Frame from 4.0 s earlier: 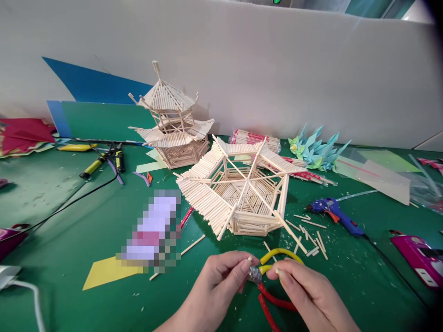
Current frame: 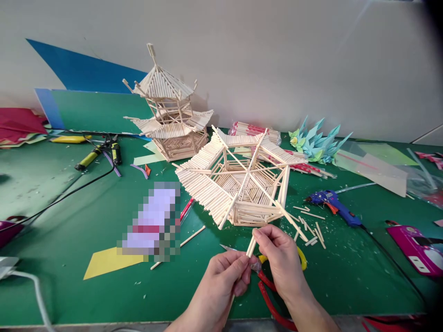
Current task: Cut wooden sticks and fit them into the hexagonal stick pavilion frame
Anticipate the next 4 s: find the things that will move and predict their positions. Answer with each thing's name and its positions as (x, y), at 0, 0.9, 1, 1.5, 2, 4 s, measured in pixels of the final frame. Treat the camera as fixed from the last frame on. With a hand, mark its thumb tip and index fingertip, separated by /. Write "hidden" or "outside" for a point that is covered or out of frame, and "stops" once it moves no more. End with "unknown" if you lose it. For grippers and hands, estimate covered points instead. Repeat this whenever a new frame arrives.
long wooden stick: (239, 278) (241, 270) (240, 270) (240, 270) (216, 259) (236, 255)
short wooden stick piece: (252, 246) (252, 246) (251, 246) (251, 248) (239, 241) (245, 245)
left hand: (255, 253)/(260, 266) (252, 252)/(259, 267) (253, 251)/(259, 267) (250, 254)/(257, 267) (224, 265)/(225, 273) (240, 261)/(247, 269)
right hand: (255, 230)/(259, 245) (255, 230)/(258, 244) (255, 231)/(258, 243) (254, 231)/(254, 244) (243, 238)/(238, 243) unknown

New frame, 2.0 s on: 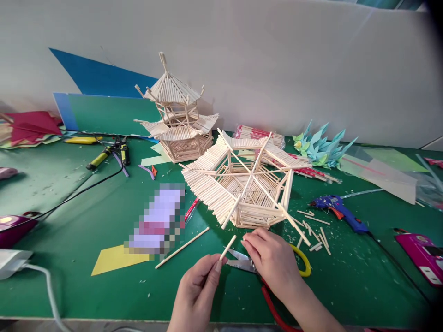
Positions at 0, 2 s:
long wooden stick: (220, 260) (240, 256)
left hand: (228, 266)/(228, 274) (245, 262)/(251, 270)

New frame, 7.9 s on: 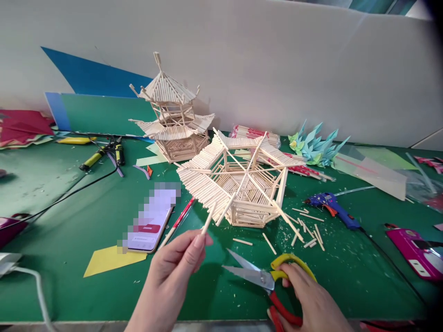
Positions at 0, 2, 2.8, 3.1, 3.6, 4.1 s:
scissors with red and yellow handles: (271, 281) (258, 276) stops
long wooden stick: (204, 232) (239, 271) (215, 285) (215, 280) (225, 272) (230, 272)
short wooden stick piece: hidden (284, 287) hidden hidden (238, 258) (238, 258)
left hand: (205, 240)/(210, 244) (249, 276)/(255, 286) (225, 253)/(231, 264) (223, 249)/(230, 257) (234, 249)/(242, 267) (239, 253)/(247, 276)
right hand: (278, 307)/(274, 269) (285, 285)/(278, 300) (244, 242)/(238, 245) (241, 243)/(235, 246) (238, 241)/(238, 262) (239, 249)/(236, 261)

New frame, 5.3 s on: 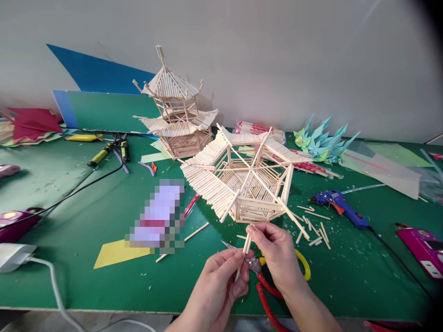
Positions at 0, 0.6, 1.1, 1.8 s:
long wooden stick: (241, 261) (243, 253) (223, 249) (223, 249)
left hand: (247, 252)/(254, 260) (250, 251)/(255, 261) (228, 256)/(231, 257) (227, 255)/(231, 255)
right hand: (248, 226)/(252, 241) (250, 227)/(254, 242) (249, 229)/(246, 236) (289, 272)/(282, 258)

